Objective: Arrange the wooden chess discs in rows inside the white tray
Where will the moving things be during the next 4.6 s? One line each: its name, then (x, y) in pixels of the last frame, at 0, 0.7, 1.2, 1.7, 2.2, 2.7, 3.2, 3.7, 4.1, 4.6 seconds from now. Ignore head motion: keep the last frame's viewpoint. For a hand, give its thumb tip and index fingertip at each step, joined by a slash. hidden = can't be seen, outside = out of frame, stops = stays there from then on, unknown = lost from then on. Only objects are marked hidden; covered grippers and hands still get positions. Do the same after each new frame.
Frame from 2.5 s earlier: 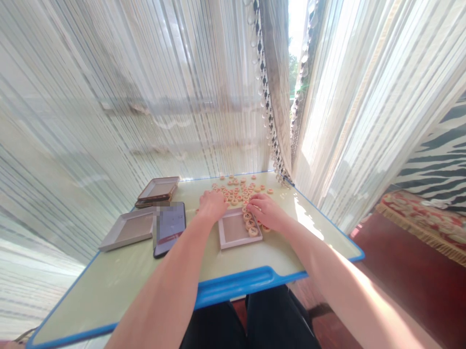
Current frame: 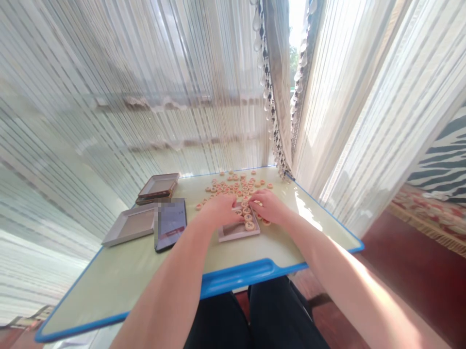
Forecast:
left hand: (240, 217)/(235, 210) (238, 218)/(232, 215) (241, 220)/(234, 217) (241, 220)/(235, 217) (244, 221)/(237, 218) (244, 221)/(237, 219) (239, 217)/(235, 219) (244, 230)/(240, 229) (249, 224)/(250, 225) (253, 228)/(253, 229)
right hand: (250, 202)/(248, 206) (253, 214)/(246, 214) (254, 220)/(247, 218) (252, 221)/(251, 217) (257, 219)/(253, 216) (253, 222)/(251, 217) (256, 219)/(253, 215) (254, 217)/(253, 216) (254, 214)/(254, 216) (261, 204)/(257, 209)

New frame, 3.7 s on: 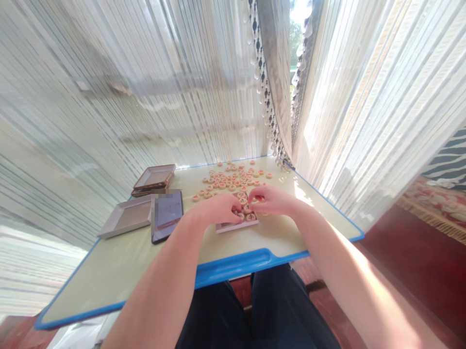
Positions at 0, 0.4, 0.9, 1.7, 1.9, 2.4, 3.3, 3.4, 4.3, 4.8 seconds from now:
round wooden chess disc: (241, 216) hidden hidden (251, 214) (251, 214) (249, 219) stops
left hand: (240, 221)/(237, 220) (246, 215)/(247, 216) (250, 219)/(249, 220) (246, 220)/(241, 221) (246, 218)/(242, 223) (237, 213)/(235, 218) (238, 206)/(245, 204) stops
right hand: (251, 208)/(250, 207) (251, 205)/(251, 207) (259, 195)/(254, 199) (254, 220)/(254, 214) (257, 218)/(253, 214) (255, 207)/(252, 207) (255, 206)/(259, 213) stops

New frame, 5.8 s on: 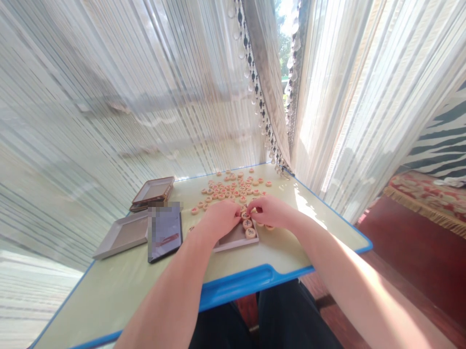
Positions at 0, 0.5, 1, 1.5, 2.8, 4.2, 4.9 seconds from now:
left hand: (238, 216)/(236, 221) (233, 216)/(234, 219) (240, 209)/(237, 214) (241, 206)/(237, 214) (238, 212)/(242, 216) (239, 223)/(237, 227) (239, 222)/(235, 229)
right hand: (255, 216)/(249, 217) (253, 209)/(246, 208) (250, 208)/(243, 205) (250, 206)/(244, 204) (253, 205)/(246, 206) (253, 204)/(248, 206) (255, 210)/(248, 210)

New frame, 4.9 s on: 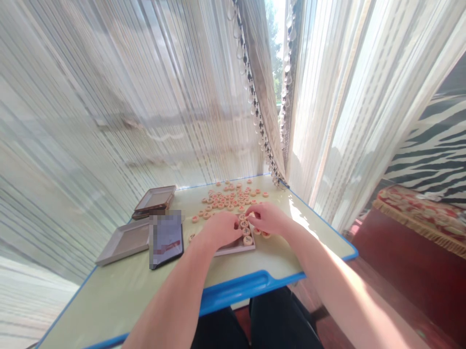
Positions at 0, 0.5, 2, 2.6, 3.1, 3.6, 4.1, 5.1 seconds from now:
left hand: (238, 230)/(234, 236) (238, 238)/(238, 236) (235, 226)/(230, 224) (235, 225)/(233, 224) (235, 223)/(235, 224) (236, 222)/(235, 223) (239, 213)/(236, 210) (224, 218)/(226, 214)
right hand: (253, 218)/(247, 219) (253, 219)/(247, 219) (248, 213)/(245, 213) (246, 216)/(243, 212) (245, 217)/(243, 213) (251, 212)/(244, 211) (246, 213)/(240, 207) (248, 207)/(248, 204)

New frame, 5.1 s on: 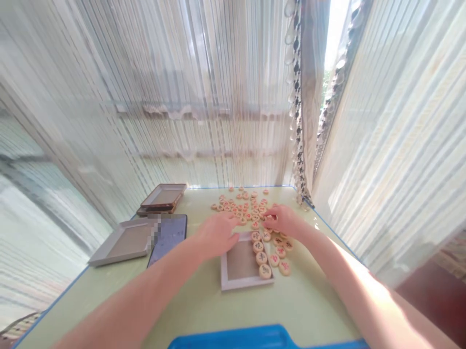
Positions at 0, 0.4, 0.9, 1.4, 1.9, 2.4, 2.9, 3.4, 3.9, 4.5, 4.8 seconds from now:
left hand: (236, 234)/(237, 228) (231, 231)/(232, 221) (238, 239)/(236, 238) (232, 236)/(238, 238) (216, 230)/(226, 231) (215, 224)/(228, 221) (211, 227)/(224, 225) (195, 218)/(209, 209) (204, 225)/(213, 213) (219, 204)/(225, 195) (225, 213)/(230, 203)
right hand: (264, 223)/(263, 219) (265, 221)/(261, 218) (258, 223)/(253, 223) (261, 219)/(257, 223) (262, 228)/(259, 224) (281, 216)/(274, 215) (279, 223)/(273, 224) (275, 217)/(273, 216) (271, 220)/(272, 221) stops

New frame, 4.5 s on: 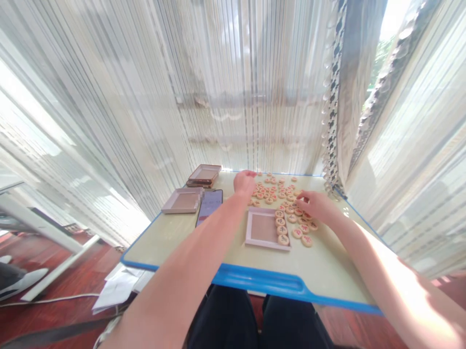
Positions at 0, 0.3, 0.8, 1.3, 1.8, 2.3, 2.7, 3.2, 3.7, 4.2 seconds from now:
round wooden chess disc: hidden hidden hidden (259, 193) (269, 213) (266, 215) (270, 213) stops
left hand: (250, 182)/(255, 175) (254, 191)/(259, 183) (252, 198)/(254, 195) (257, 198)/(263, 193) (268, 217)/(273, 215) (267, 218)/(266, 216) (270, 216)/(262, 218) (271, 214)/(266, 217) (267, 210)/(270, 208) (273, 217)/(270, 213)
right hand: (299, 202)/(298, 202) (299, 200)/(297, 201) (296, 200)/(294, 202) (292, 199)/(289, 203) (287, 203)/(284, 206) (290, 203)/(290, 209) (289, 205)/(287, 208) (291, 203)/(285, 203) (290, 204)/(288, 208) (291, 204)/(288, 208)

